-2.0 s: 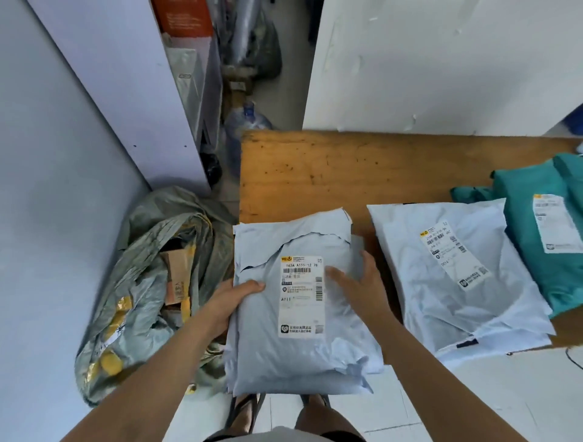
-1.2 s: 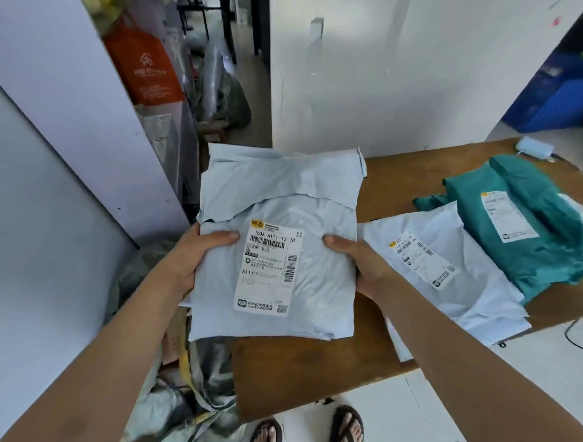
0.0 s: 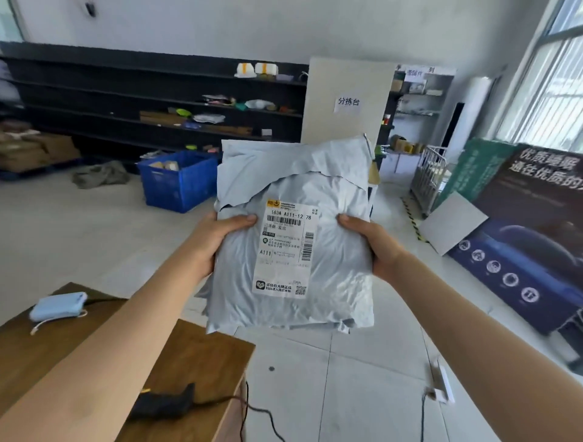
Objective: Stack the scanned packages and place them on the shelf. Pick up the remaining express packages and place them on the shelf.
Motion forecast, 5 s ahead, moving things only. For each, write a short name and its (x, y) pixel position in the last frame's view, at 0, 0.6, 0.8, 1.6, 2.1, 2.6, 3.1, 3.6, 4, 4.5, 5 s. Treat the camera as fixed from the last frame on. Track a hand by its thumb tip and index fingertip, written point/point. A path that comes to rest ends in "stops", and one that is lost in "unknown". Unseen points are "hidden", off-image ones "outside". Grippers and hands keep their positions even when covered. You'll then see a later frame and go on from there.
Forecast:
light grey mailer stack: (291, 237) (332, 165) (299, 153) (150, 139) (4, 167) outside outside outside outside outside hidden
left hand: (265, 224)/(257, 208) (323, 153)/(310, 148) (291, 139)/(280, 136) (158, 112)/(148, 112) (36, 114)/(9, 122) outside outside outside outside (198, 203)/(195, 207) (332, 232)/(342, 238)
right hand: (332, 226)/(327, 221) (354, 149)/(345, 153) (319, 136)/(310, 139) (173, 106)/(169, 105) (43, 105)/(22, 110) outside outside outside outside (93, 199)/(89, 205) (234, 249)/(237, 259)

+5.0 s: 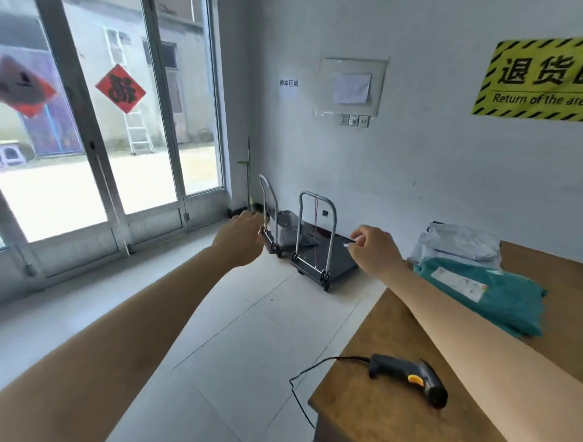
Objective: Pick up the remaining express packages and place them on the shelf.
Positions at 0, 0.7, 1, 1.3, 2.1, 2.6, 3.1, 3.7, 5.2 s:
light grey mailer stack with black strip: (458, 244) (458, 244) (458, 244) (458, 244) (458, 244) (449, 244) (455, 248) (500, 215) outside
left hand: (257, 233)/(260, 223) (276, 177)/(281, 170) (331, 184)/(336, 180) (373, 186)/(379, 187) (444, 216)/(452, 215) (461, 230)/(458, 240) (469, 239)/(466, 246) (512, 205)/(520, 216) outside
right hand: (354, 243)/(351, 239) (318, 189)/(321, 189) (361, 195)/(365, 197) (401, 198)/(405, 201) (452, 230)/(447, 230) (472, 244)/(476, 270) (475, 245)/(469, 269) (504, 212)/(511, 227) outside

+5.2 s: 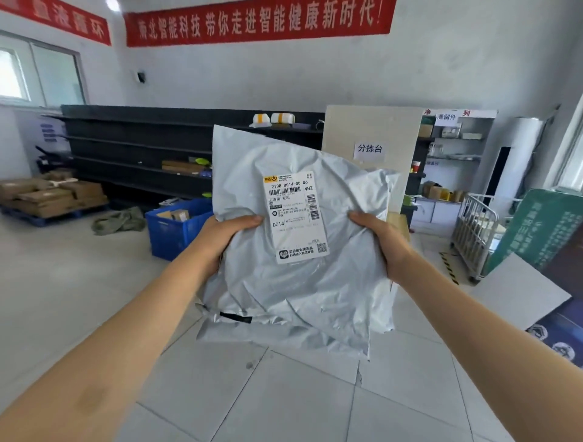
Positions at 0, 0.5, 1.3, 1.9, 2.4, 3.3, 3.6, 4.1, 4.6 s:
light grey mailer stack with black strip: (299, 246) (255, 202) (60, 190) outside outside hidden hidden hidden hidden
left hand: (265, 221)/(260, 213) (237, 185)/(231, 185) (76, 165)/(59, 166) outside outside unknown
right hand: (346, 219)/(344, 221) (278, 179)/(271, 185) (107, 153)/(96, 157) outside outside outside outside outside outside

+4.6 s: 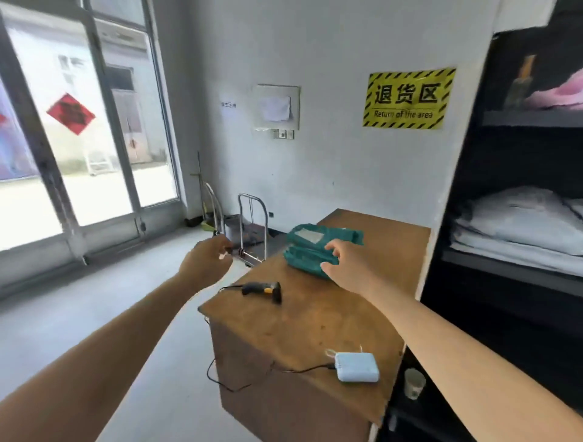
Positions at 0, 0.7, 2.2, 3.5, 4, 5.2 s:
teal mailer stack: (330, 237) (330, 237) (330, 237) (335, 231) (344, 217) (92, 206)
left hand: (227, 256)/(231, 248) (104, 195)/(103, 186) (291, 198)/(297, 198) (336, 221)/(337, 230) (344, 208)/(342, 210) (117, 186)/(103, 197)
right hand: (321, 260)/(324, 243) (167, 190)/(171, 185) (289, 204)/(297, 207) (337, 218)/(340, 236) (342, 207)/(349, 222) (108, 189)/(78, 203)

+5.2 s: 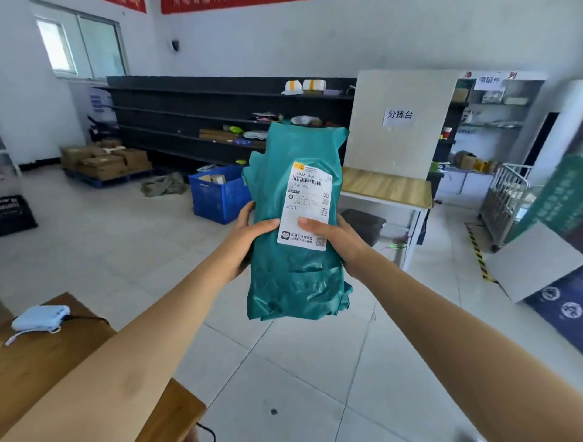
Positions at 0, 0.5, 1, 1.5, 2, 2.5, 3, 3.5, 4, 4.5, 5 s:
teal mailer stack: (297, 223) (299, 163) (211, 151) (76, 157) outside outside outside outside hidden hidden hidden
left hand: (282, 221)/(266, 199) (289, 156)/(277, 148) (210, 145)/(191, 139) (72, 143)/(52, 148) outside outside outside outside (29, 179)/(22, 184) (136, 206)/(137, 209) (300, 260)/(319, 268)
right hand: (296, 225)/(306, 212) (310, 149)/(305, 153) (219, 137)/(215, 142) (81, 143)/(76, 149) outside outside outside outside outside (70, 202)/(60, 206) (208, 280)/(218, 294)

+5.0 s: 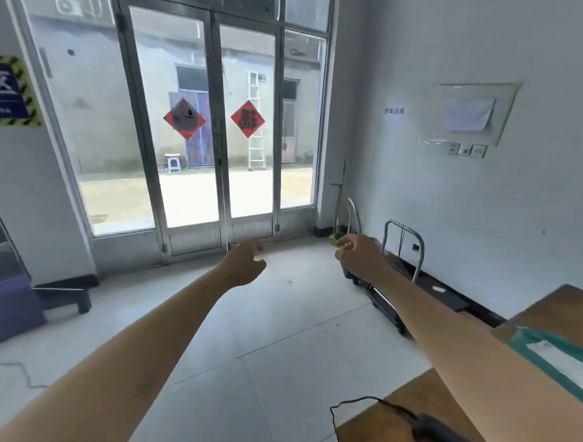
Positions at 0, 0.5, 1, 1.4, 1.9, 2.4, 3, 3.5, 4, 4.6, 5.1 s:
teal mailer stack: (551, 360) (551, 360) (551, 360) (551, 360) (551, 360) (574, 403) outside (314, 299) (110, 399) hidden hidden
left hand: (263, 261)/(261, 248) (301, 203)/(306, 198) (398, 208)/(405, 206) (457, 229)/(469, 231) (561, 311)/(573, 325) outside/(581, 402) outside (328, 280)/(302, 292) (117, 373)/(80, 384) unknown
right hand: (340, 252)/(335, 246) (346, 214)/(349, 211) (428, 223)/(434, 225) (480, 252)/(489, 256) (555, 342)/(549, 348) outside/(582, 428) outside (311, 282)/(310, 296) (107, 365)/(87, 416) unknown

